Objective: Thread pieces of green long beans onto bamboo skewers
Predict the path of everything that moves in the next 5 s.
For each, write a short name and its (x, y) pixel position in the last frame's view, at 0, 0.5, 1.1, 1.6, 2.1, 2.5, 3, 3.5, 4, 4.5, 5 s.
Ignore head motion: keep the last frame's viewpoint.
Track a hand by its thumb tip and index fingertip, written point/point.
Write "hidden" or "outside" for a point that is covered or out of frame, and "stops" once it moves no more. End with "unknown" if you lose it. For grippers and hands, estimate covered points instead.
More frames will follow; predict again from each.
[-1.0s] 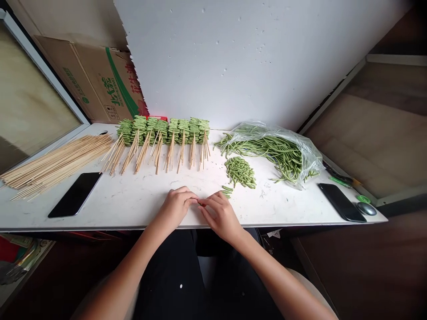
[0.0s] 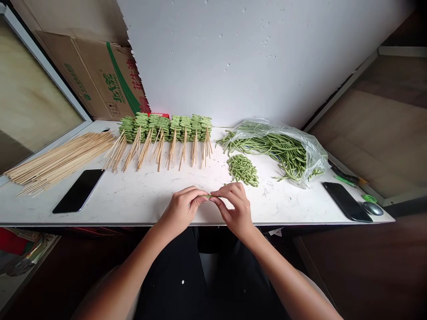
green long bean: (206, 196) (200, 203) (194, 202) (197, 201) (199, 199) (177, 194) (182, 196) (186, 197) (186, 195) (192, 195) (193, 194)
left hand: (206, 196)/(210, 198) (209, 201)/(209, 207) (202, 196)/(200, 206) (207, 197)/(206, 205) (206, 194)/(206, 202) (191, 184)/(193, 190) (196, 187)/(197, 192) (200, 190)/(200, 195) (199, 189)/(202, 191) (198, 192)/(206, 189) (200, 194)/(204, 186)
right hand: (214, 197)/(210, 194) (216, 201)/(212, 206) (206, 205)/(202, 201) (210, 204)/(207, 204) (212, 199)/(210, 199) (225, 186)/(223, 187) (230, 184)/(226, 183) (225, 192)/(225, 186) (218, 190)/(220, 188) (216, 194)/(217, 193) (214, 194)/(212, 191)

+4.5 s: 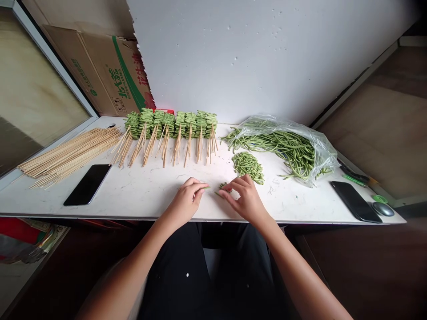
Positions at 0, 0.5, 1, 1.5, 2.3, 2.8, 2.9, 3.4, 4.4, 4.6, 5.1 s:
green long bean: (197, 191) (199, 191) (208, 188) (206, 197) (203, 200) (199, 197) (199, 197) (208, 194) (208, 199) stops
left hand: (204, 188)/(211, 186) (206, 190)/(210, 183) (210, 190)/(212, 189) (218, 196)/(220, 198) (219, 193)/(219, 199) (215, 191)/(215, 193) (213, 190)/(214, 192) (217, 195)/(219, 188) (219, 197)/(220, 201) stops
right hand: (222, 191)/(223, 190) (219, 191)/(218, 188) (223, 190)/(220, 183) (224, 193)/(218, 194) (230, 186)/(229, 189) (234, 178)/(232, 183) (240, 174)/(234, 181) (222, 194)/(219, 188) (221, 200)/(216, 195) (220, 200)/(216, 197) (222, 196)/(220, 193)

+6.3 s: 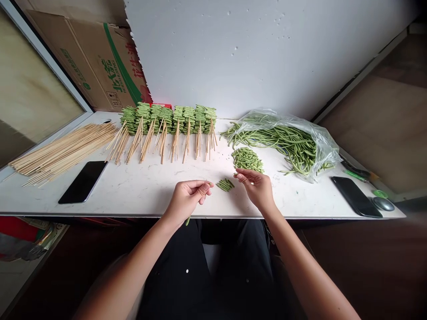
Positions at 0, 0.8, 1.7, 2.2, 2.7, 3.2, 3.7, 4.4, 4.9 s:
green long bean: (199, 194) (201, 190) (208, 195) (210, 198) (205, 191) (211, 190) (207, 191) (209, 194) (214, 201)
left hand: (213, 183)/(214, 189) (212, 186)/(214, 181) (220, 193)/(222, 193) (225, 194)/(224, 200) (218, 187)/(218, 189) (218, 193)/(218, 184) (213, 191)/(217, 186) (217, 195)/(220, 189) (226, 197)/(225, 201)
right hand: (236, 174)/(235, 172) (247, 167)/(236, 175) (224, 193)/(218, 191) (226, 189)/(226, 190) (238, 173)/(235, 179) (224, 190)/(221, 182) (224, 190)/(222, 184) (225, 190)/(218, 191) (225, 191)/(225, 193)

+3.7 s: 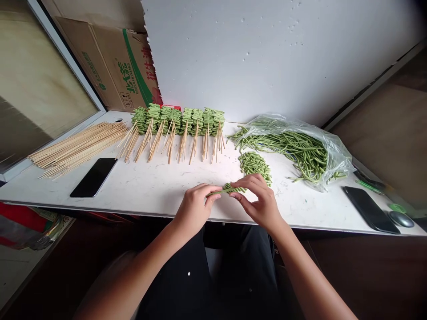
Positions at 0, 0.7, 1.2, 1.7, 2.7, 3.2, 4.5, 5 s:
green long bean: (213, 194) (216, 197) (221, 204) (215, 199) (214, 197) (219, 194) (217, 197) (223, 197)
left hand: (220, 194)/(224, 189) (224, 199)/(227, 193) (234, 201)/(232, 205) (229, 197)/(226, 198) (224, 198)/(226, 182) (221, 196)/(225, 183) (219, 197)/(222, 206) (226, 199)/(232, 207)
right hand: (232, 194)/(230, 187) (232, 194)/(226, 195) (233, 195)/(232, 196) (244, 178)/(245, 184) (227, 198)/(224, 192) (230, 196)/(226, 190) (229, 197)/(224, 194) (231, 199)/(228, 194)

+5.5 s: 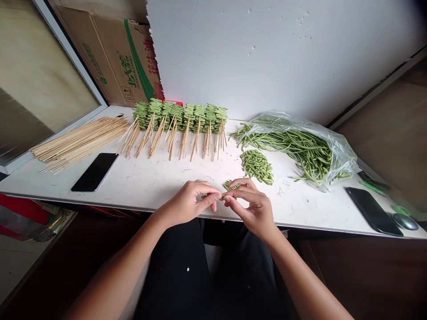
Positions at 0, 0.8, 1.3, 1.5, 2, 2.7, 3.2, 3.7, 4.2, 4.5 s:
green long bean: (220, 196) (220, 197) (215, 185) (212, 182) (214, 183) (222, 187) (224, 188) (225, 192) stops
left hand: (221, 195)/(217, 210) (218, 192)/(222, 197) (217, 184)/(219, 188) (215, 180)/(213, 179) (218, 184)/(214, 177) (227, 190)/(223, 185) (224, 192)/(225, 191) (227, 194)/(227, 197) (225, 194)/(217, 210) (225, 193)/(221, 205)
right hand: (227, 199)/(222, 199) (225, 199)/(224, 206) (239, 186)/(234, 194) (245, 178)/(245, 179) (255, 171)/(244, 181) (229, 188)/(224, 197) (236, 192)/(230, 185) (231, 197)/(226, 192) (227, 196)/(224, 199) (227, 194)/(226, 195)

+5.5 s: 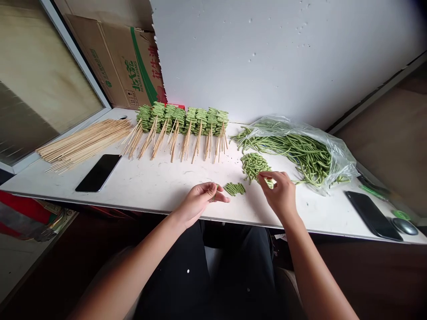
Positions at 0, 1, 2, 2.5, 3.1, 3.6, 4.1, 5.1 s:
bamboo skewer: hidden hidden hidden hidden (82, 146) (177, 144) (232, 173) (226, 174)
left hand: (219, 183)/(220, 192) (222, 188)/(223, 187) (73, 163)/(76, 167) (74, 161)/(75, 163) (75, 158)/(73, 163) (145, 157)/(154, 156) (197, 175)/(203, 177) (191, 176)/(199, 177)
right hand: (258, 176)/(257, 175) (227, 194)/(228, 189) (228, 192)/(232, 189) (229, 190)/(233, 187) (230, 189)/(233, 186) (257, 175)/(254, 172) (282, 167)/(272, 167) (270, 171)/(262, 170)

